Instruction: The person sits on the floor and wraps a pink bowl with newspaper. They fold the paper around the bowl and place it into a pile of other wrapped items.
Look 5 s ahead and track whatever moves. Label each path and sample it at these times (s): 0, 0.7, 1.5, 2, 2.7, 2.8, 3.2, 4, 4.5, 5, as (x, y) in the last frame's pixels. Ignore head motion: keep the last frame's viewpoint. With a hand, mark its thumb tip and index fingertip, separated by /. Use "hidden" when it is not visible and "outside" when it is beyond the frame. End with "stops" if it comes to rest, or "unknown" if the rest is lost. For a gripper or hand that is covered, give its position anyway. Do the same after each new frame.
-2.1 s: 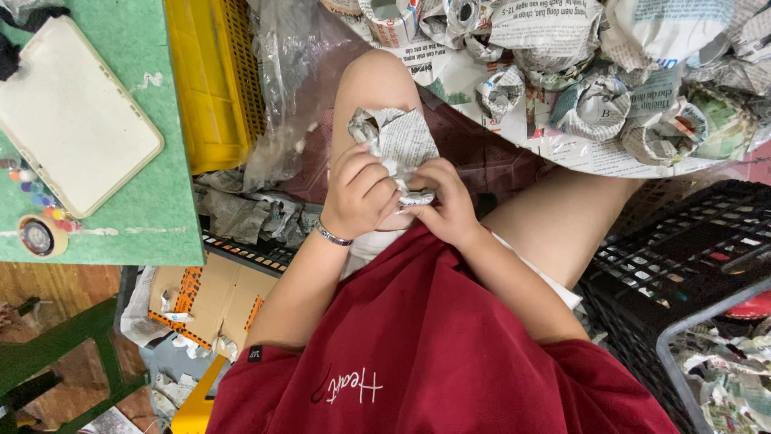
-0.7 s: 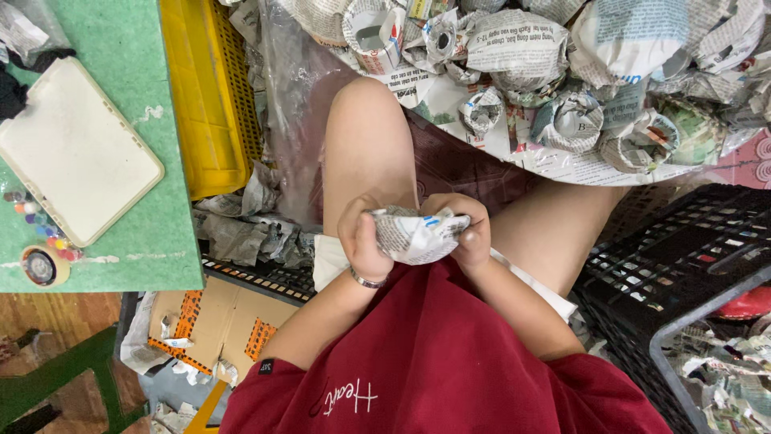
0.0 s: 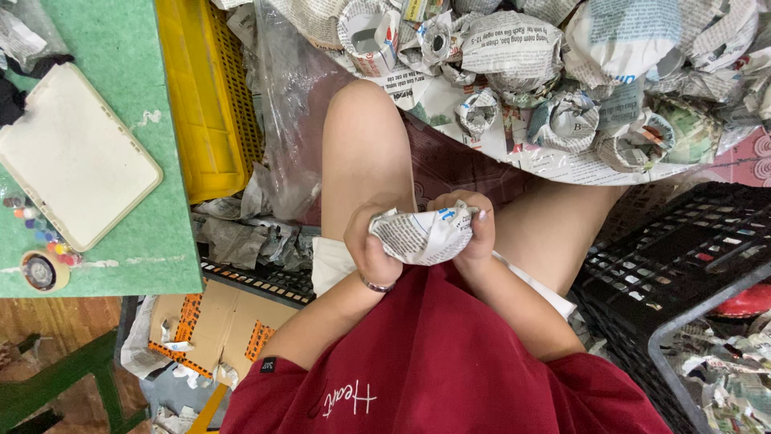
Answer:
newspaper-wrapped bowl: (424, 235) (446, 232) (459, 210) stops
left hand: (372, 234)/(391, 209) (405, 245)/(419, 207) (428, 196)/(427, 209) stops
right hand: (481, 219)/(457, 220) (505, 203)/(472, 205) (500, 184)/(462, 176) (497, 185)/(458, 182) stops

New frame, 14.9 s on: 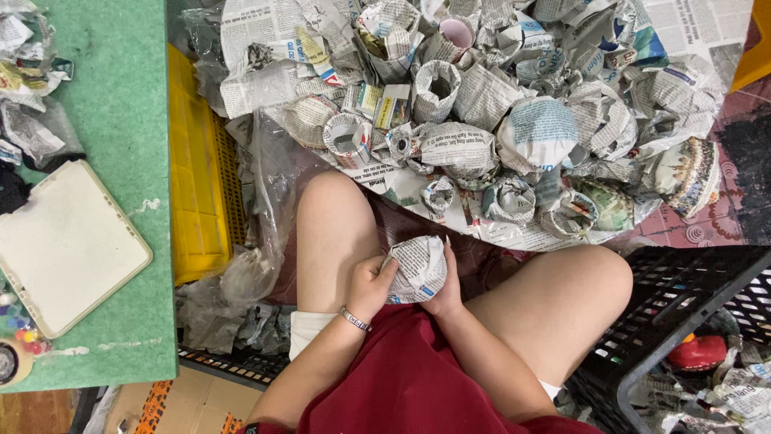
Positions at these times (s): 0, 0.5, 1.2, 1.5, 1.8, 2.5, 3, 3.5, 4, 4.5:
newspaper-wrapped bowl: (416, 269) (416, 269) (415, 269) (416, 269) (416, 269) (416, 270) (417, 271) (463, 252) (471, 258) (473, 259)
left hand: (396, 261)/(396, 273) (396, 260)/(398, 271) (396, 261)/(396, 275) (396, 261)/(396, 274) (396, 261)/(397, 272) (396, 261)/(397, 273) (396, 263)/(398, 274) (424, 274)/(426, 252) (436, 277)/(439, 266) (435, 280)/(439, 251)
right hand: (447, 245)/(418, 241) (448, 246)/(418, 241) (448, 245)/(416, 242) (449, 245)/(414, 242) (449, 244)/(414, 241) (448, 246)/(418, 242) (449, 247)/(418, 243) (515, 235)/(479, 218) (496, 240)/(479, 227) (519, 235)/(493, 224)

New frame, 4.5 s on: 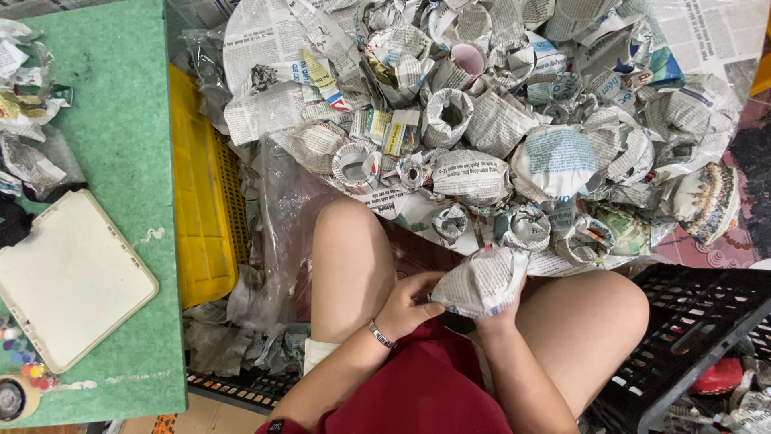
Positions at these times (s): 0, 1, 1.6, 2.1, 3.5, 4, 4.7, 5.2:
newspaper-wrapped bowl: (482, 283) (445, 305) (446, 313) (446, 311) (476, 281) outside (445, 2) outside
left hand: (444, 308)/(448, 277) (439, 285)/(437, 290) (442, 295)/(432, 307) (447, 304)/(439, 304) (362, 246)/(386, 234) (396, 255)/(414, 252) (394, 248)/(411, 243) (388, 243)/(403, 238)
right hand: (529, 257)/(502, 245) (453, 279)/(459, 285) (454, 278)/(466, 297) (448, 280)/(462, 294) (498, 247)/(495, 251) outside (441, 15)/(459, 9) (497, 58)/(506, 46)

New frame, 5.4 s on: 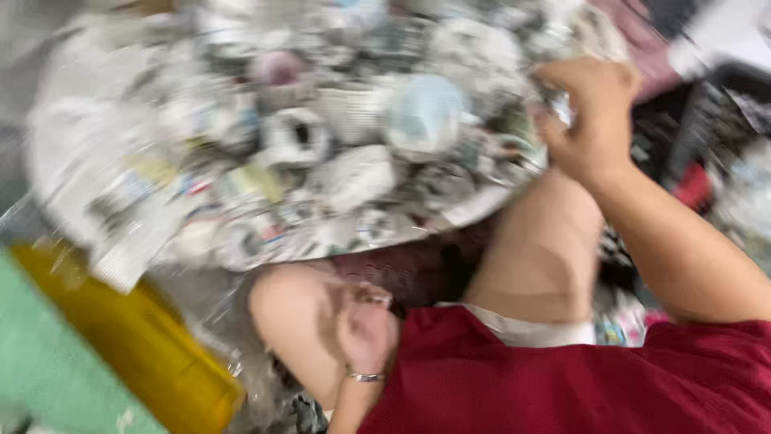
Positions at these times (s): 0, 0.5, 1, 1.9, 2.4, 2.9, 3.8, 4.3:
small newspaper-wrapped bundle: hidden hidden hidden hidden (610, 151) (605, 140) (545, 297) (457, 284)
red and orange figurine: (715, 222) (715, 222) (715, 222) (715, 222) (769, 116) (712, 125) (714, 187) (714, 187)
left hand: (345, 306)/(352, 288) (427, 305)/(428, 285) (560, 297)/(567, 277) (547, 278)/(556, 278) (537, 279)/(548, 285) (532, 274)/(542, 281) (572, 336)/(536, 251) (446, 299)/(442, 258)
right hand: (545, 114)/(548, 84) (715, 132)/(721, 119) (658, 93)/(674, 78) (586, 187)/(588, 184) (608, 138)/(619, 148) (601, 149)/(598, 148) (559, 312)/(559, 311) (455, 287)/(458, 237)

